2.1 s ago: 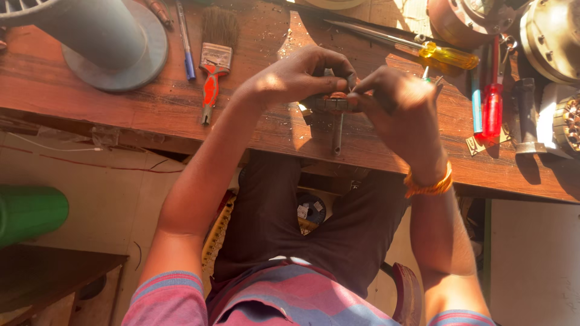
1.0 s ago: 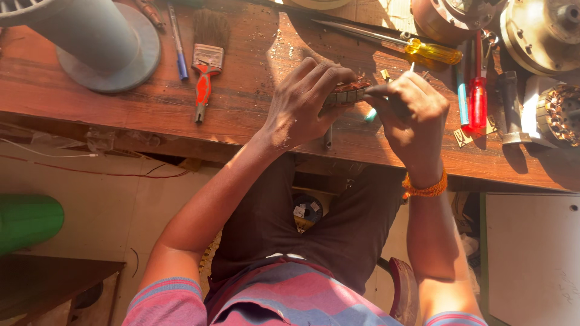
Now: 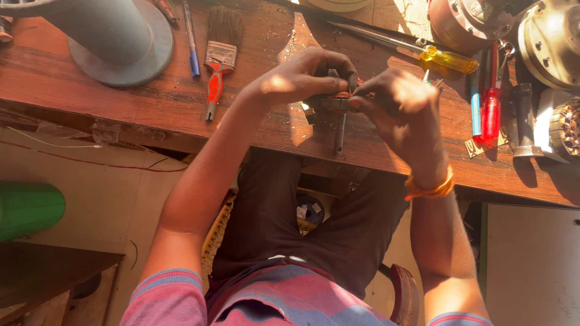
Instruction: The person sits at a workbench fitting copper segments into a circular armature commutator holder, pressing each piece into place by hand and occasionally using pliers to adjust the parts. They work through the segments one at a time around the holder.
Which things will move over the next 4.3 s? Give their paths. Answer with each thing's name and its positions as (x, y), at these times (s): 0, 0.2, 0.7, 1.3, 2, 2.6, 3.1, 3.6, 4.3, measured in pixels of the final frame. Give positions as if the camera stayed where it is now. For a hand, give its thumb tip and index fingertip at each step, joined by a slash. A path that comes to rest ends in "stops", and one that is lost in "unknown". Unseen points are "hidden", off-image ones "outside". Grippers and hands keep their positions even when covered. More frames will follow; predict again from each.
round copper-wound armature with metal shaft: (339, 101) (345, 98) (349, 98) (353, 100) (342, 102) (347, 97) (351, 99) (348, 103) (338, 104)
left hand: (345, 89)/(351, 89) (346, 86)/(351, 88) (355, 119)/(357, 83) (358, 107)/(355, 86) (348, 88)/(355, 89) (354, 86)/(358, 86) (356, 109)/(360, 83) (352, 117)/(359, 89) (345, 92)/(351, 94)
right hand: (349, 101)/(362, 92) (352, 110)/(362, 106) (358, 124)/(359, 120) (376, 83)/(378, 77) (363, 92)/(366, 83) (352, 121)/(354, 120) (376, 112)/(380, 108) (374, 88)/(371, 80) (352, 108)/(361, 96)

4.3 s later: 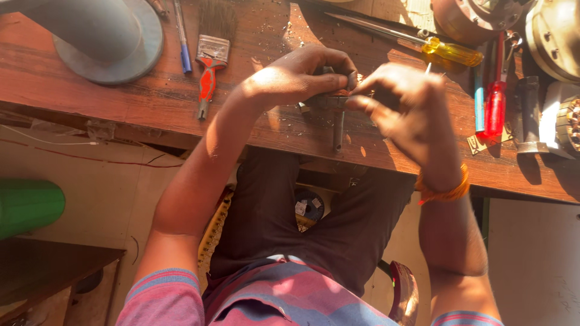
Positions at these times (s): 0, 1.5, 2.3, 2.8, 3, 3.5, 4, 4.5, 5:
round copper-wound armature with metal shaft: (337, 99) (349, 90) (346, 95) (351, 96) (349, 97) (352, 94) (342, 98) (348, 90) (355, 94)
left hand: (345, 86)/(351, 88) (365, 104)/(358, 65) (352, 87)/(353, 73) (359, 111)/(358, 81) (354, 111)/(355, 83) (373, 113)/(359, 83) (351, 83)/(355, 83) (355, 110)/(366, 65) (358, 108)/(357, 84)
right hand: (351, 103)/(360, 91) (369, 70)/(380, 64) (356, 122)/(358, 114) (385, 114)/(392, 112) (377, 96)/(382, 94) (370, 75)/(375, 72) (353, 88)/(362, 77) (351, 124)/(355, 123) (377, 97)/(386, 94)

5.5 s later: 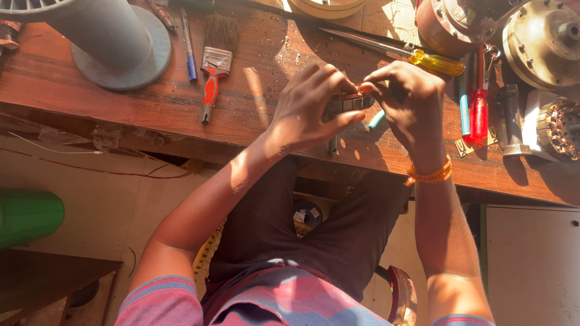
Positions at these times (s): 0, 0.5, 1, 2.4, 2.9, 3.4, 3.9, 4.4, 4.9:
left hand: (360, 117)/(347, 92) (347, 89)/(350, 90) (339, 90)/(350, 87) (353, 112)/(355, 85) (350, 115)/(355, 92) (356, 119)/(361, 92) (359, 86)/(347, 54) (348, 97)/(354, 97) (360, 117)/(361, 90)
right hand: (362, 85)/(372, 79) (349, 79)/(360, 70) (348, 121)/(351, 117) (382, 123)/(379, 117) (378, 89)/(379, 82) (387, 99)/(388, 91) (355, 73)/(362, 66) (368, 129)/(366, 119) (382, 122)/(386, 119)

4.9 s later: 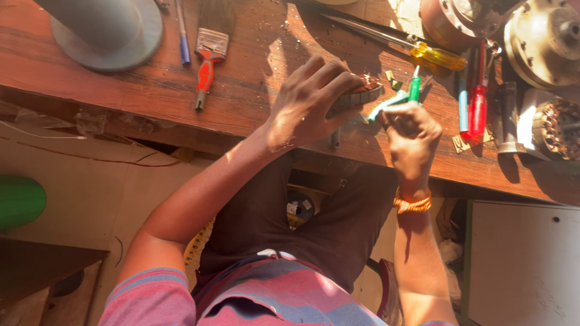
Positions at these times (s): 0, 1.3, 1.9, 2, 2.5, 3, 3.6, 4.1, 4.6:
round copper-wound armature with metal shaft: (352, 95) (342, 100) (353, 97) (353, 96) (351, 97) (357, 99) (343, 101) (337, 99) (339, 96)
left hand: (358, 110)/(362, 82) (351, 88)/(359, 86) (357, 113)/(365, 79) (357, 110)/(365, 80) (356, 110)/(359, 82) (375, 83)/(364, 62) (356, 86)/(357, 84) (340, 72)/(342, 74) (335, 84)/(335, 82)
right hand: (380, 115)/(384, 113) (350, 106)/(367, 92) (381, 127)/(379, 117) (391, 118)/(394, 112) (368, 77)/(372, 71) (374, 73)/(376, 66) (406, 98)/(408, 96) (380, 127)/(381, 117) (381, 74)/(380, 80)

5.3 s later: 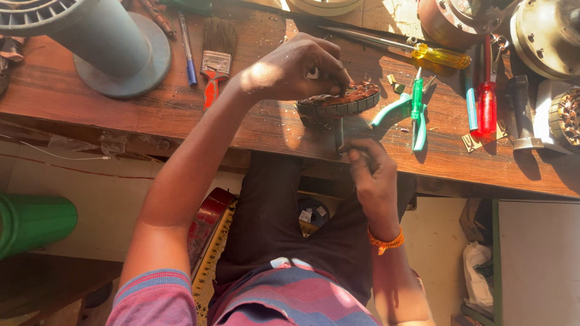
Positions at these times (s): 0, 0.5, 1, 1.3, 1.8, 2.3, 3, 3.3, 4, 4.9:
round copper-wound armature with metal shaft: (339, 101) (345, 106) (346, 105) (349, 104) (349, 104) (348, 103) (346, 100) (346, 97) (344, 99) (351, 98)
left hand: (336, 94)/(347, 85) (348, 121)/(349, 85) (354, 120)/(350, 95) (357, 118)/(351, 94) (363, 124)/(351, 88) (368, 84)/(368, 74) (349, 92)/(358, 83) (362, 94)/(358, 76) (350, 111)/(346, 89) (375, 99)/(354, 88)
right hand: (352, 152)/(345, 150) (345, 164)/(337, 161) (415, 129)/(403, 129) (421, 93)/(390, 98) (386, 67)/(359, 67) (373, 54)/(354, 55) (373, 129)/(365, 122) (372, 136)/(359, 125) (421, 101)/(401, 102) (405, 77)/(377, 63)

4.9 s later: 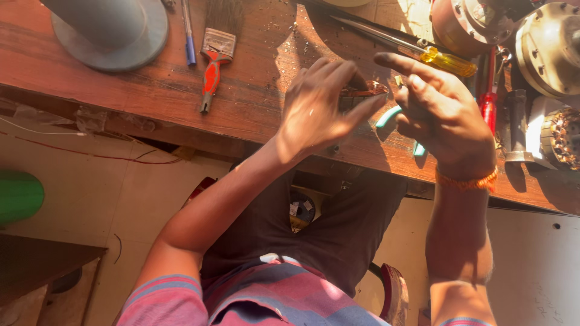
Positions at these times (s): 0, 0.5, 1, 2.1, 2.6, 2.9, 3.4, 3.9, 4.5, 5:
round copper-wound armature with metal shaft: (355, 96) (346, 96) (343, 92) (352, 98) (359, 100) (362, 99) (358, 102) (335, 94) (343, 89) (345, 93)
left hand: (379, 99)/(360, 85) (359, 88)/(366, 80) (355, 85)/(366, 77) (354, 114)/(359, 83) (361, 114)/(367, 87) (369, 119)/(370, 91) (367, 86)/(371, 79) (348, 87)/(359, 83) (342, 109)/(356, 65) (348, 118)/(346, 77)
right hand: (414, 80)/(385, 62) (379, 126)/(373, 123) (351, 132)/(349, 128) (396, 109)/(385, 113) (388, 87)/(379, 89) (375, 67)/(373, 64) (366, 72)/(370, 67) (351, 104)/(362, 93) (337, 115)/(341, 113) (343, 118)/(346, 125)

